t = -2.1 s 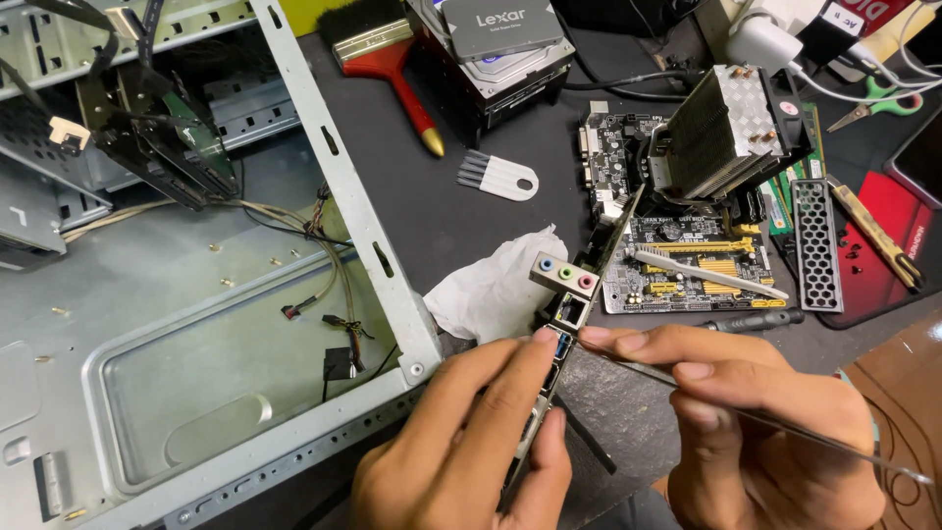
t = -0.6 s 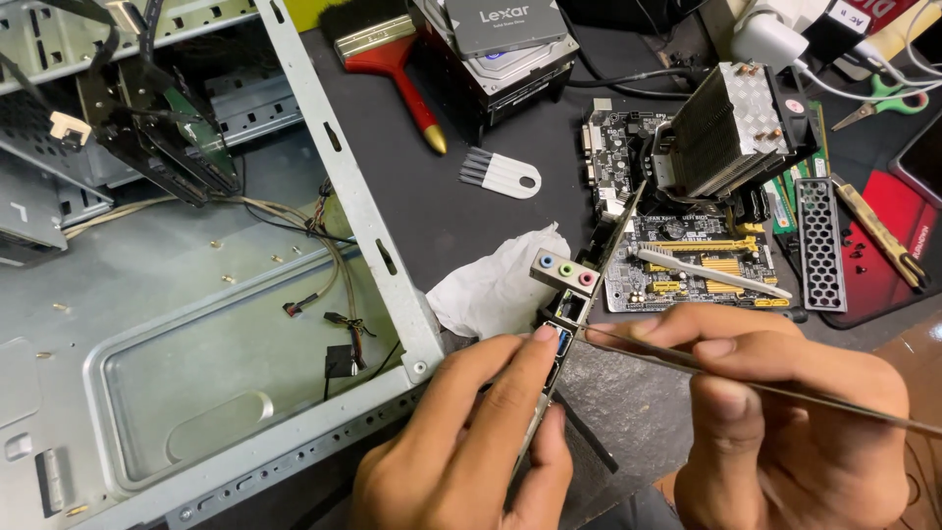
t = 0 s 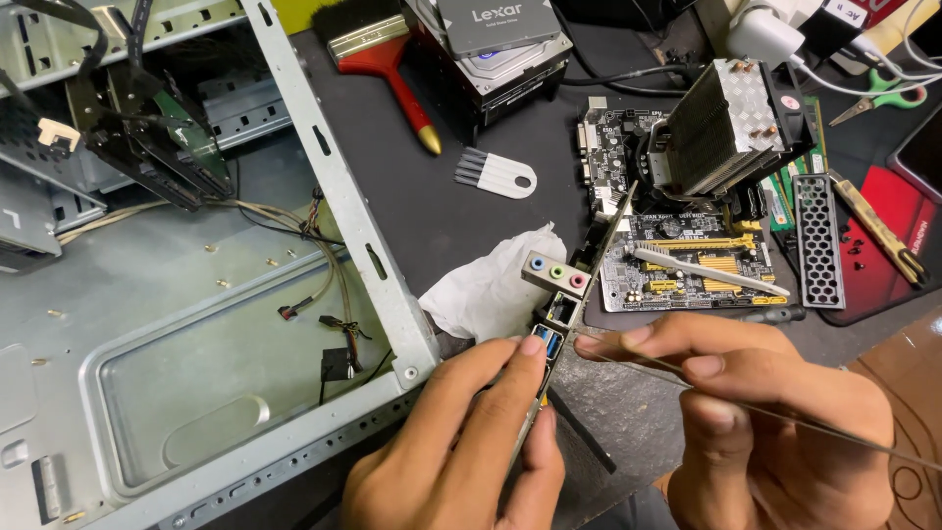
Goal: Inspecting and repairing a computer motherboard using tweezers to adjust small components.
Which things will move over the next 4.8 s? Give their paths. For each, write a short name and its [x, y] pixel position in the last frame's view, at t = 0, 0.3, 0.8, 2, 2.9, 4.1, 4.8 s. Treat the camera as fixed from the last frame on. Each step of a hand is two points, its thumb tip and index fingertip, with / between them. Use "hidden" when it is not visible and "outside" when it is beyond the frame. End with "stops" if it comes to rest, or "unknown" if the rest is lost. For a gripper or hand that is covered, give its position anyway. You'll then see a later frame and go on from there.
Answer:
black motherboard: [549, 339] [553, 340] [549, 339] [581, 342] [596, 349] [594, 339] [589, 345]
metal tweezers: [758, 406] [757, 415] [757, 410] [786, 390] [789, 355] [705, 267] [728, 315]
left hand: [528, 401]/[540, 344] [529, 406]/[545, 345] [527, 399]/[543, 343] [545, 402]/[570, 359] [563, 414]/[582, 357] [561, 403]/[574, 343] [550, 411]/[571, 360]
right hand: [729, 391]/[719, 371] [727, 398]/[706, 379] [731, 391]/[711, 376] [748, 391]/[747, 369] [749, 359]/[734, 329] [701, 272]/[686, 270] [708, 343]/[709, 306]

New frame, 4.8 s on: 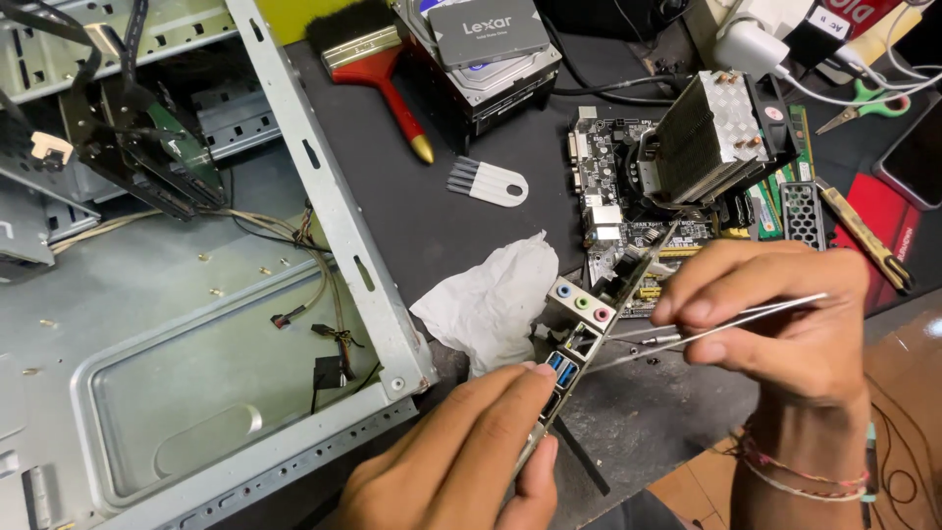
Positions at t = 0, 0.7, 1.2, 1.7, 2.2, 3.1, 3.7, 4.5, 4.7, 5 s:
black motherboard: [568, 359] [587, 379] [590, 382] [586, 378] [585, 377] [583, 375] [583, 375] [586, 376] [585, 376] [585, 386]
metal tweezers: [706, 328] [685, 338] [661, 358] [653, 359] [652, 359] [634, 379] [620, 394] [636, 399] [642, 396] [683, 382]
left hand: [530, 425]/[550, 374] [529, 446]/[565, 378] [546, 466]/[576, 383] [545, 466]/[576, 378] [547, 471]/[577, 380] [538, 477]/[576, 379] [538, 477]/[576, 375] [539, 475]/[578, 376] [539, 469]/[577, 377] [568, 486]/[597, 402]
right hand: [688, 355]/[688, 319] [693, 347]/[691, 327] [669, 356]/[658, 348] [666, 342]/[667, 350] [672, 345]/[670, 349] [679, 367]/[638, 373] [638, 393]/[632, 378] [642, 382]/[656, 377] [651, 379]/[662, 379] [695, 377]/[707, 367]

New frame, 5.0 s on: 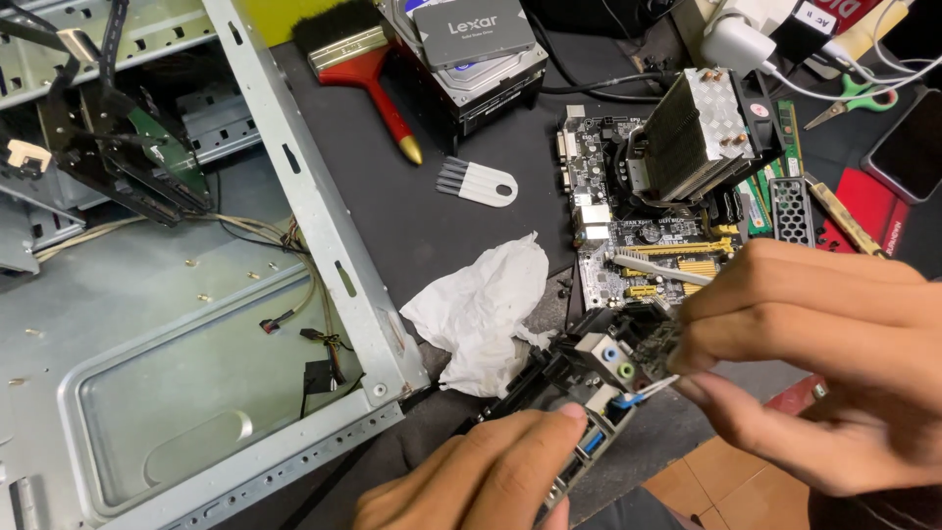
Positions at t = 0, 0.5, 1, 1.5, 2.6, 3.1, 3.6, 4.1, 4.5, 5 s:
black motherboard: [567, 389] [587, 415] [583, 421] [583, 416] [570, 392] stops
metal tweezers: [662, 384] [724, 421] [697, 437] [674, 448] [618, 400] [619, 401] [619, 408] hidden hidden hidden
small blue USB port insert: [627, 402] [694, 437] [666, 455] [644, 466] [590, 423] [590, 420] [593, 428] hidden hidden hidden
left hand: [550, 490]/[578, 405] [617, 517]/[611, 470] outside/[618, 466] [627, 523]/[608, 461] [553, 474]/[587, 485] [547, 470]/[590, 438] [554, 485]/[582, 420] [563, 475]/[581, 423] [561, 461]/[585, 429] [560, 462]/[576, 422]
right hand: [673, 379]/[686, 369] [740, 416]/[729, 400] [715, 429]/[704, 413] [689, 441]/[687, 427] [628, 376]/[648, 393] [630, 374]/[645, 397] [627, 383]/[649, 404] [630, 397]/[640, 402] [626, 392]/[633, 396] [621, 397]/[634, 397]

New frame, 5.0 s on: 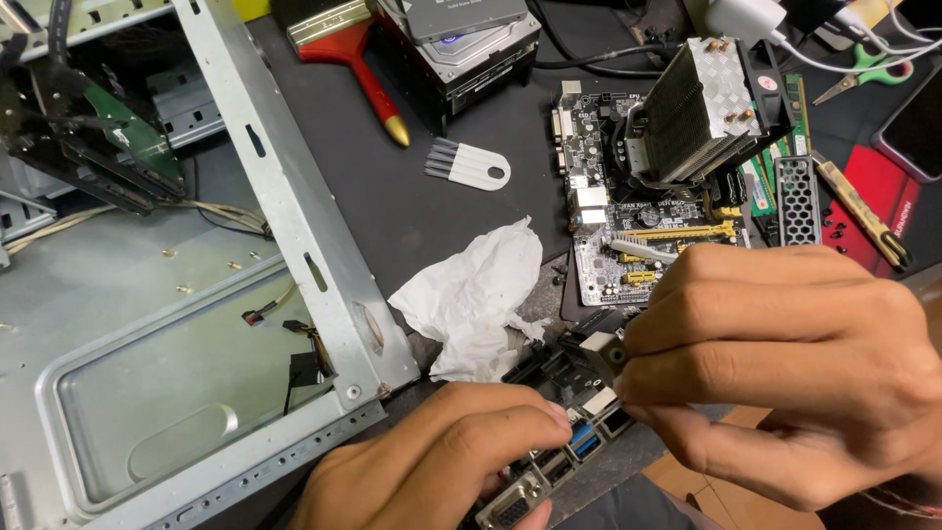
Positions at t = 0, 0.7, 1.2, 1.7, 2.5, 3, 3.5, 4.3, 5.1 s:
metal tweezers: hidden hidden hidden [734, 399] [700, 419] [719, 325] [701, 338] [699, 333] [759, 364]
small blue USB port insert: hidden hidden hidden [569, 410] [557, 407] [563, 436] [561, 432] [555, 419] [556, 418]
left hand: [548, 473]/[567, 425] [545, 470]/[568, 430] [528, 459]/[578, 455] [515, 445]/[566, 439] [484, 462]/[547, 433] [491, 485]/[550, 462] [493, 498]/[555, 458] [501, 494]/[549, 443] [499, 489]/[545, 442]
right hand: [617, 399]/[631, 398] [615, 402]/[627, 399] [616, 400]/[626, 396] [737, 420]/[733, 363] [671, 425]/[686, 400] [679, 361]/[706, 274] [668, 360]/[684, 279] [663, 351]/[677, 277] [761, 390]/[784, 325]

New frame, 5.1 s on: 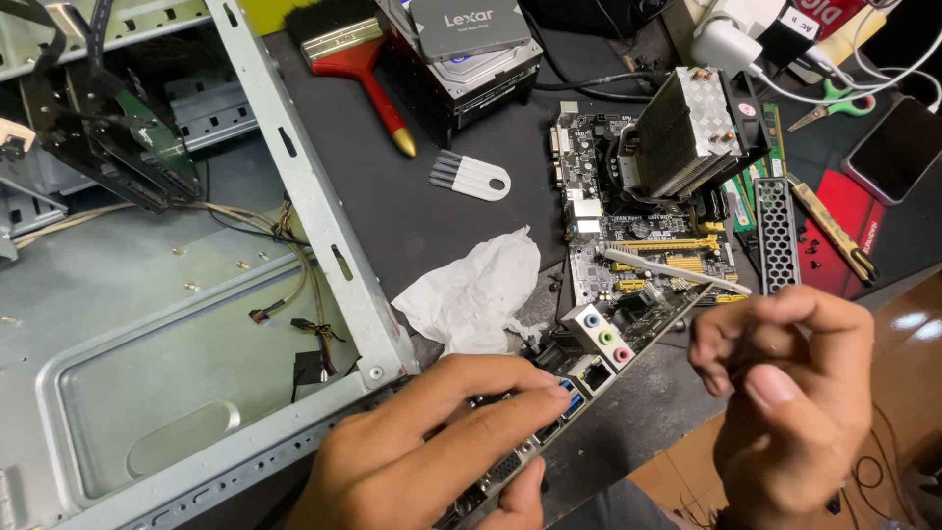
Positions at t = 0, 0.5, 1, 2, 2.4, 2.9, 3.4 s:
metal tweezers: [743, 350] [672, 457] [639, 472] [713, 420] [705, 405] [654, 458] [643, 474]
small blue USB port insert: [567, 386] [572, 403] [573, 401] [586, 419] [564, 405] [586, 436] [588, 427]
left hand: [514, 452]/[557, 406] [526, 439]/[569, 425] [533, 428]/[573, 409] [569, 424]/[571, 415] [543, 426]/[561, 404] [571, 447]/[570, 432] [568, 467]/[583, 424]
right hand: [746, 373]/[764, 316] [653, 462]/[651, 439] [657, 486]/[671, 471] [741, 447]/[693, 420] [754, 446]/[733, 411] [682, 447]/[683, 484] [674, 469]/[673, 494]

